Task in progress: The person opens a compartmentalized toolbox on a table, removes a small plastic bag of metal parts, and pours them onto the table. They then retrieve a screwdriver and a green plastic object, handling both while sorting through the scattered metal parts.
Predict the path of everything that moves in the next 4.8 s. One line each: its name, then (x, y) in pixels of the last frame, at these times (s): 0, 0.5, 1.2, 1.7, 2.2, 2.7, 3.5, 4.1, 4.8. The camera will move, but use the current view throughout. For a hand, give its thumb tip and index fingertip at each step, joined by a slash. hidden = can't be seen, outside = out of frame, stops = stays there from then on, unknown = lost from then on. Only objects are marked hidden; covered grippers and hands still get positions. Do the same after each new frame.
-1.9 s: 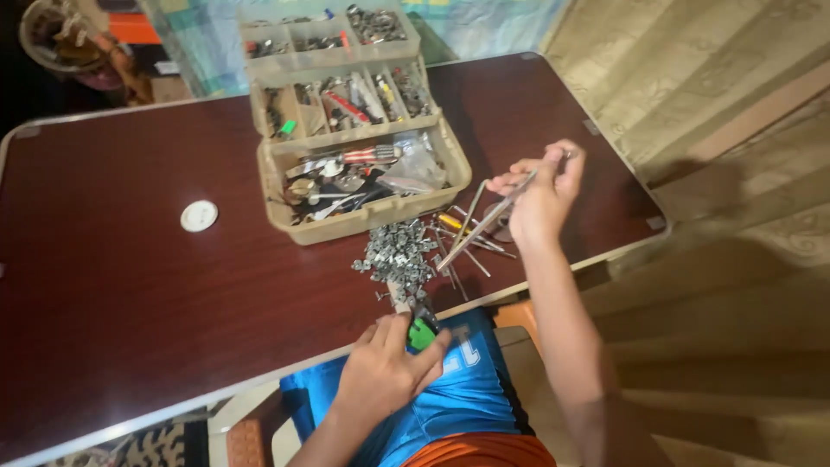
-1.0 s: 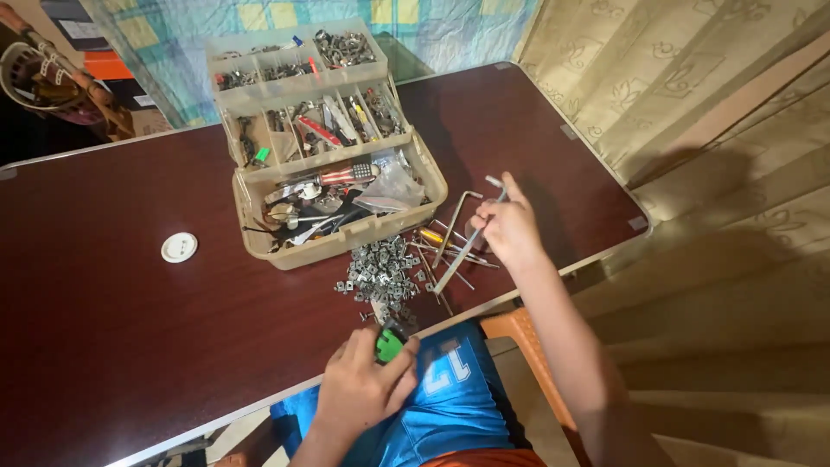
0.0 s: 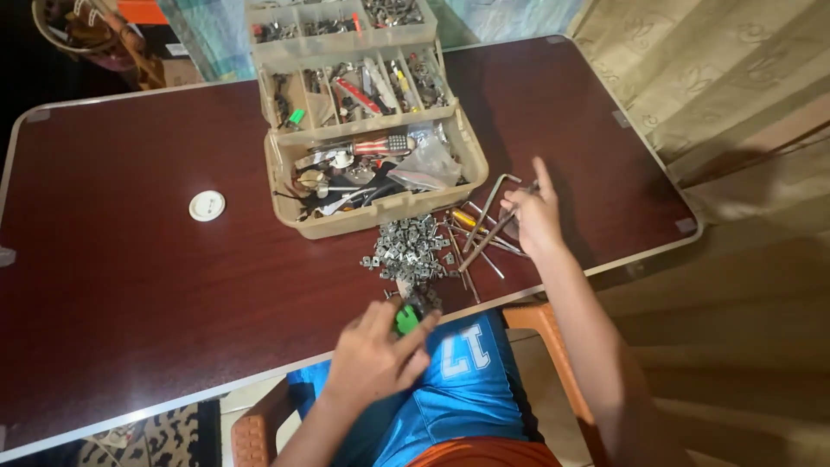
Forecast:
large metal hex key: (494, 232) (486, 230) (485, 218) stops
green and black plastic object: (410, 317) (366, 289) (404, 290) (409, 280) (423, 281) (554, 196) (542, 201) (534, 206) (534, 206)
left hand: (426, 339)/(437, 305) (386, 300)/(352, 267) (413, 316)/(386, 273) (379, 296)/(378, 268) (425, 351)/(431, 312) (388, 316)/(387, 299) (343, 283)/(340, 280) (344, 284)/(340, 281) (354, 288)/(349, 287)
right hand: (509, 195)/(528, 159) (496, 190)/(510, 165) (404, 310)/(404, 223) (438, 286)/(419, 272) (435, 274)/(434, 239) (540, 200)/(557, 188) (523, 192)/(528, 179) (385, 117)/(390, 119) (375, 167)/(350, 140)

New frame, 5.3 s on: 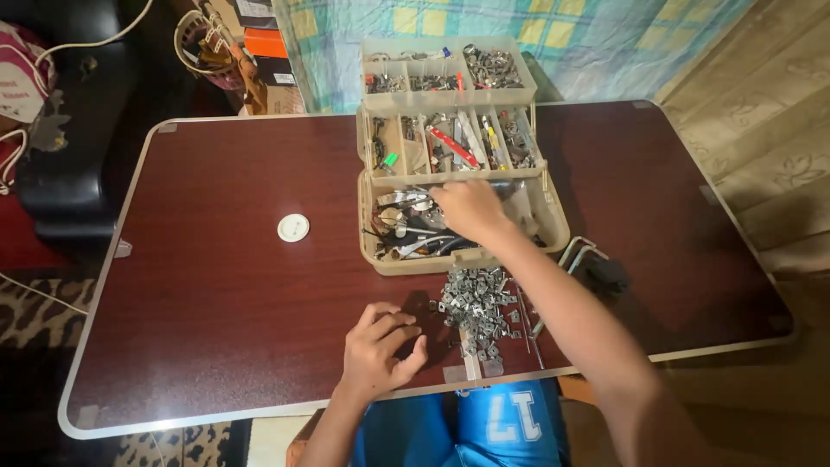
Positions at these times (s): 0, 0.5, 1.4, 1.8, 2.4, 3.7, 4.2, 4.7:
amber-handled screwdriver: hidden (483, 235) (475, 328) (464, 322) (457, 322) (466, 325) (466, 329) (468, 333)
left hand: (426, 333)/(420, 333) (436, 340)/(429, 323) (434, 335)/(432, 324) (424, 328)/(422, 316) (421, 334)/(411, 317) (432, 337)/(425, 320) stops
right hand: (449, 196)/(432, 197) (489, 245)/(477, 242) (492, 334)/(492, 300) (498, 327)/(498, 302) (497, 321)/(495, 316) (505, 317)/(501, 318) (501, 321)/(497, 323) (494, 324)/(492, 326)

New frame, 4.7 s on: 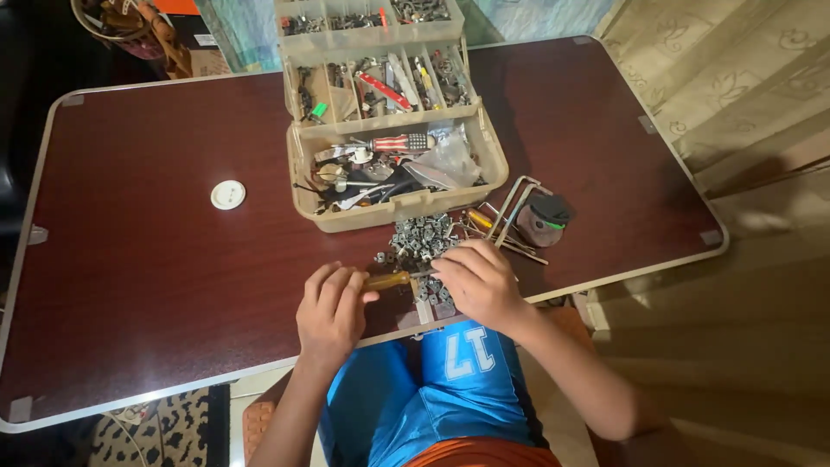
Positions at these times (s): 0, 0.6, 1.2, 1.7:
amber-handled screwdriver: (410, 276) (409, 277) (489, 223) (550, 162)
right hand: (435, 265)/(432, 266) (437, 266)/(433, 267) (508, 218)/(509, 219) (546, 204)/(545, 192)

